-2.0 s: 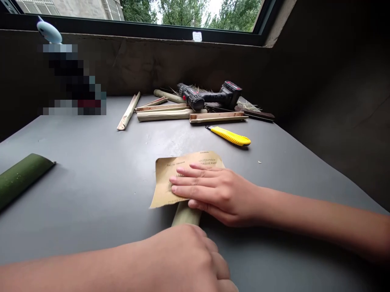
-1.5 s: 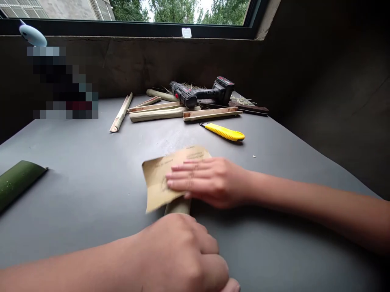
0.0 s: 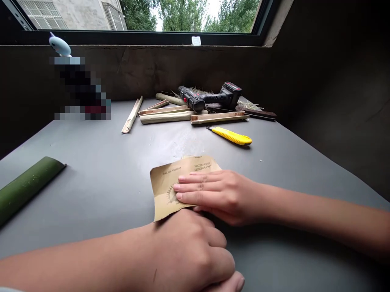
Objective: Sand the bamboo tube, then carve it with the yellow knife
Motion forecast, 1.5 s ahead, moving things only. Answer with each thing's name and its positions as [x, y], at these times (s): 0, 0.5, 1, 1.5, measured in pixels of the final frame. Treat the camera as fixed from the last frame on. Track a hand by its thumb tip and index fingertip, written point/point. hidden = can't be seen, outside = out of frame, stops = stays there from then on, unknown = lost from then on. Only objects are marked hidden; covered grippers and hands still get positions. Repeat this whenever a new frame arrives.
tan sandpaper sheet: [182, 185] [186, 158] [181, 184] [187, 154]
right hand: [198, 195]/[182, 189] [199, 181]/[182, 177] [197, 193]/[181, 188] [198, 175]/[183, 172]

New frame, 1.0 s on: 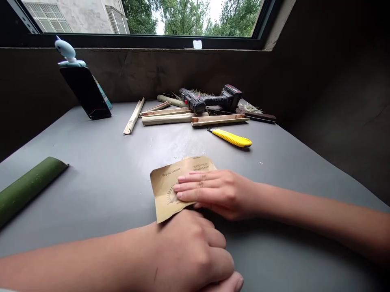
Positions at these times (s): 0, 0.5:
tan sandpaper sheet: [182, 186] [188, 156]
right hand: [198, 194]/[182, 190] [198, 177]/[184, 173]

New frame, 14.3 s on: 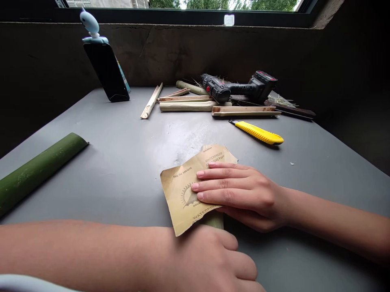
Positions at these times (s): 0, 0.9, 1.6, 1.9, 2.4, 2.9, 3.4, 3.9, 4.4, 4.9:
tan sandpaper sheet: [197, 187] [198, 186] [198, 186] [198, 190] [198, 184] [195, 199] stops
pale bamboo tube: [213, 217] [211, 217] [211, 217] [212, 220] [209, 216] [210, 151] [208, 150] stops
right hand: [223, 210]/[201, 202] [222, 208]/[200, 201] [222, 205]/[201, 198] [223, 213]/[200, 205] [220, 207]/[200, 200] [224, 223]/[199, 213] stops

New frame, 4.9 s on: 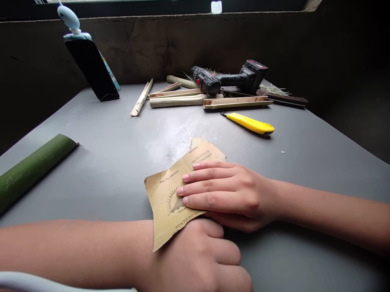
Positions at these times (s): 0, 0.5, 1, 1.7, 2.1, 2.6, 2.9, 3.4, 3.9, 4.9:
left hand: outside/[213, 287] outside outside outside outside outside outside outside outside outside

